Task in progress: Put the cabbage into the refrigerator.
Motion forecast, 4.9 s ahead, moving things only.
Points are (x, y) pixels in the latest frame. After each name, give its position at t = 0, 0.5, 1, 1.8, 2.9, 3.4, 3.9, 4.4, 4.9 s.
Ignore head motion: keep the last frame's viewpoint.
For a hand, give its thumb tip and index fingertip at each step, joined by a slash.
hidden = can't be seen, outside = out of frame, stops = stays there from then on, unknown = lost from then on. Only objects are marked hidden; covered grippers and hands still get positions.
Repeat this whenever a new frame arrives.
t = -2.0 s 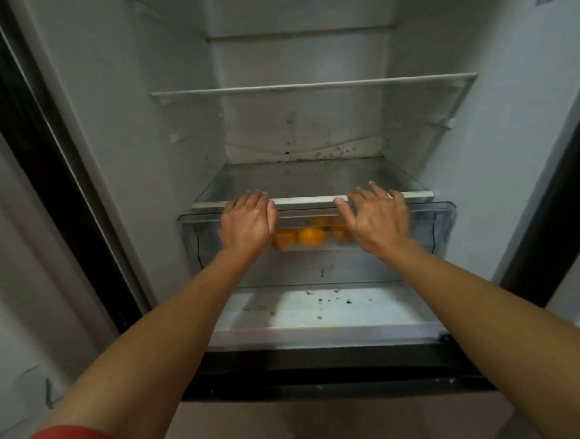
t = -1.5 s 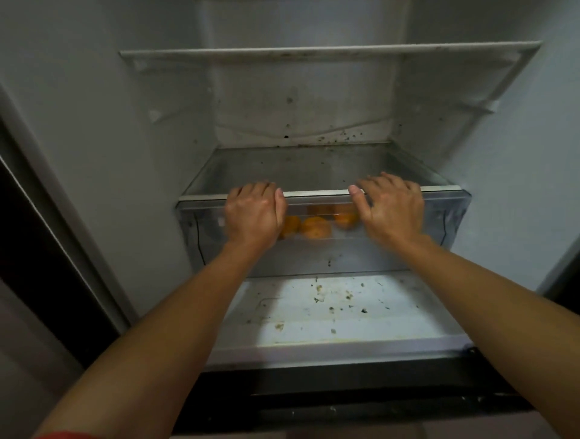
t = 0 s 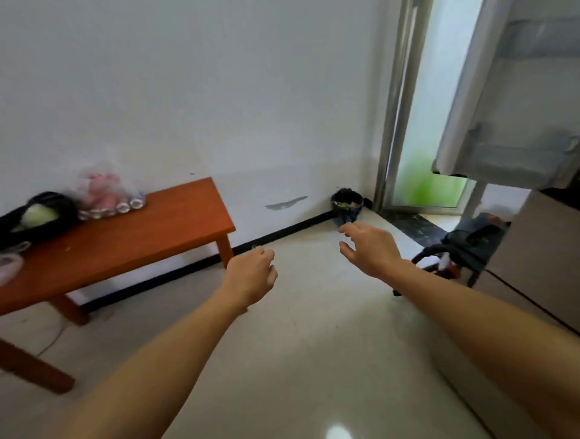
green cabbage: (38, 215) (38, 215) (38, 215) (38, 215) (50, 222) (41, 226) (56, 231) (61, 235) (42, 245)
black plastic bag: (36, 222) (36, 222) (36, 222) (36, 222) (23, 227) (31, 230) stops
left hand: (275, 263)/(270, 261) (89, 300)/(87, 297) (21, 262)/(20, 263) outside (21, 227)/(22, 220) (22, 232)/(23, 222) (24, 224)/(29, 222) (38, 220)/(46, 224) (29, 229)/(32, 238)
right hand: (340, 240)/(340, 227) (150, 264)/(151, 253) (75, 235)/(75, 228) (26, 209)/(30, 206) (29, 207)/(44, 204) (23, 220)/(34, 212) (47, 236)/(46, 222) (53, 216)/(66, 216) (26, 230)/(41, 225)

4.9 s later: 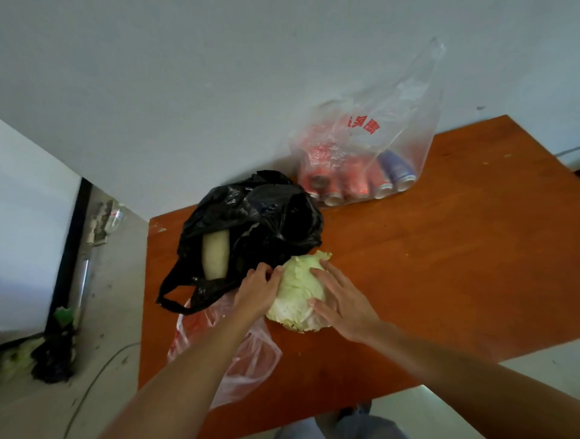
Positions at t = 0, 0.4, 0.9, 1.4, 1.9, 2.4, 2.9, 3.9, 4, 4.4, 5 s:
green cabbage: (299, 292) (302, 296) (310, 319) outside hidden hidden hidden hidden hidden hidden hidden
left hand: (279, 265)/(274, 272) (281, 273)/(287, 268) (299, 295)/(302, 276) outside unknown
right hand: (310, 299)/(310, 267) (314, 287)/(328, 270) (326, 310)/(340, 299) outside unknown

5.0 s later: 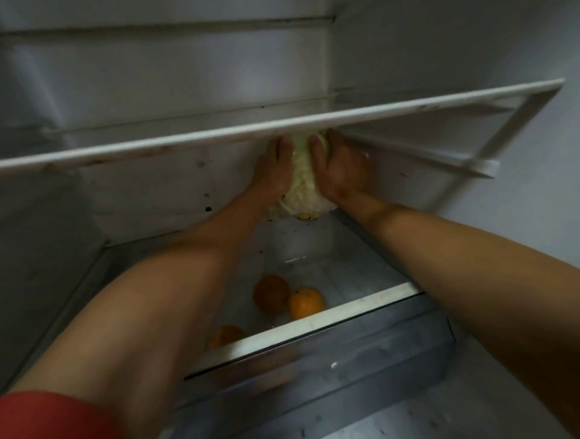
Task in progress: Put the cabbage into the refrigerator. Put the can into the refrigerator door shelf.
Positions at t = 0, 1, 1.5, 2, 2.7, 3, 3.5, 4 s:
left hand: (286, 139)/(289, 143) (265, 203)/(253, 205) unknown
right hand: (317, 137)/(326, 137) (366, 233)/(374, 224) outside unknown

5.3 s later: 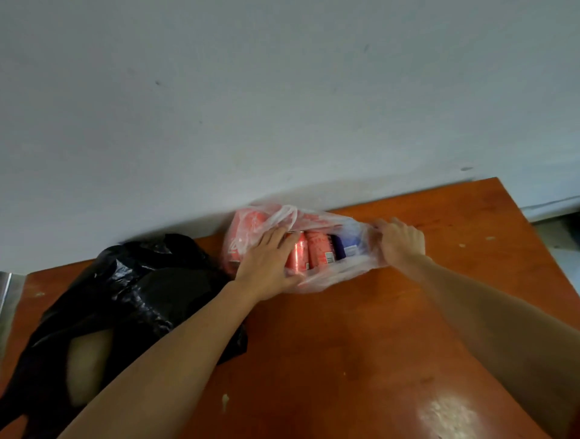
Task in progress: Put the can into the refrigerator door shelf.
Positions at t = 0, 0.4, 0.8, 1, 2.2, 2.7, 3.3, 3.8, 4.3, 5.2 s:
red cola can: (297, 253) (298, 255) (288, 271) (290, 282) (292, 317) (348, 403) hidden hidden hidden hidden
red cola can: (320, 250) (320, 250) (314, 258) (310, 255) (352, 293) (485, 412) hidden hidden hidden hidden
clear plastic bag with red print: (304, 246) (305, 250) (319, 265) stops
left hand: (309, 275)/(298, 226) (307, 269)/(296, 227) (292, 277)/(281, 261) (298, 296)/(282, 271) (314, 340)/(284, 278) outside/(358, 355) unknown
right hand: (382, 229)/(372, 222) (376, 231)/(368, 218) (308, 239)/(302, 228) (294, 251)/(306, 235) (333, 325)/(355, 279) outside/(489, 373) unknown

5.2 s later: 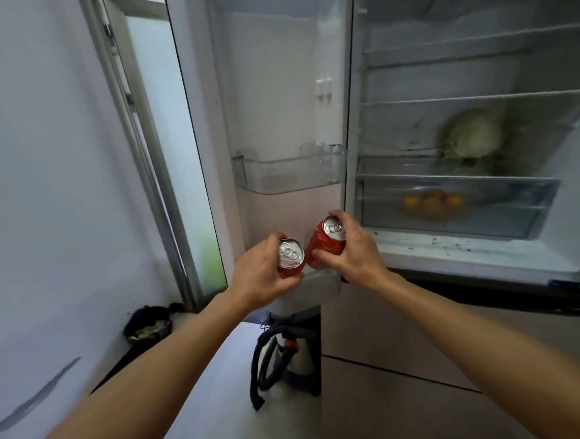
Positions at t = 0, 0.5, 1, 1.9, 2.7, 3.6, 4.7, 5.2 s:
red cola can: (326, 241) (323, 254) (321, 260) stops
left hand: (304, 274)/(285, 239) (306, 271)/(286, 247) (195, 341)/(189, 333) unknown
right hand: (312, 255)/(328, 213) (314, 260)/(319, 230) (221, 327)/(226, 316) unknown

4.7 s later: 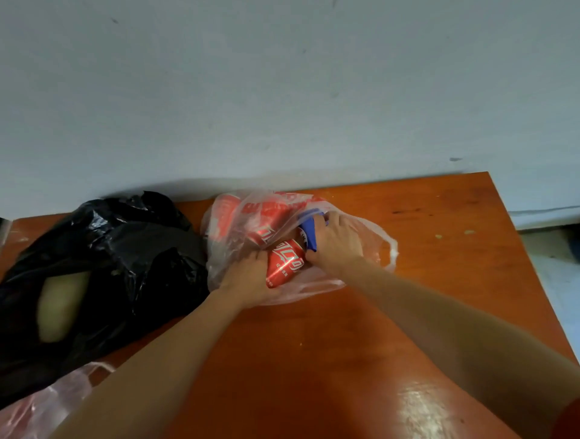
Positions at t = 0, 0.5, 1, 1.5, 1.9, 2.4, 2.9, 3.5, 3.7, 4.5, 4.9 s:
red cola can: (285, 262) (279, 271) (263, 260) outside hidden hidden hidden hidden hidden hidden hidden
blue cola can: (312, 230) (320, 247) (345, 301) hidden hidden hidden hidden hidden hidden hidden hidden
left hand: (288, 290)/(269, 251) (282, 293)/(260, 245) (256, 294)/(248, 231) unknown
right hand: (307, 252)/(318, 217) (316, 265)/(325, 228) (342, 306)/(368, 240) unknown

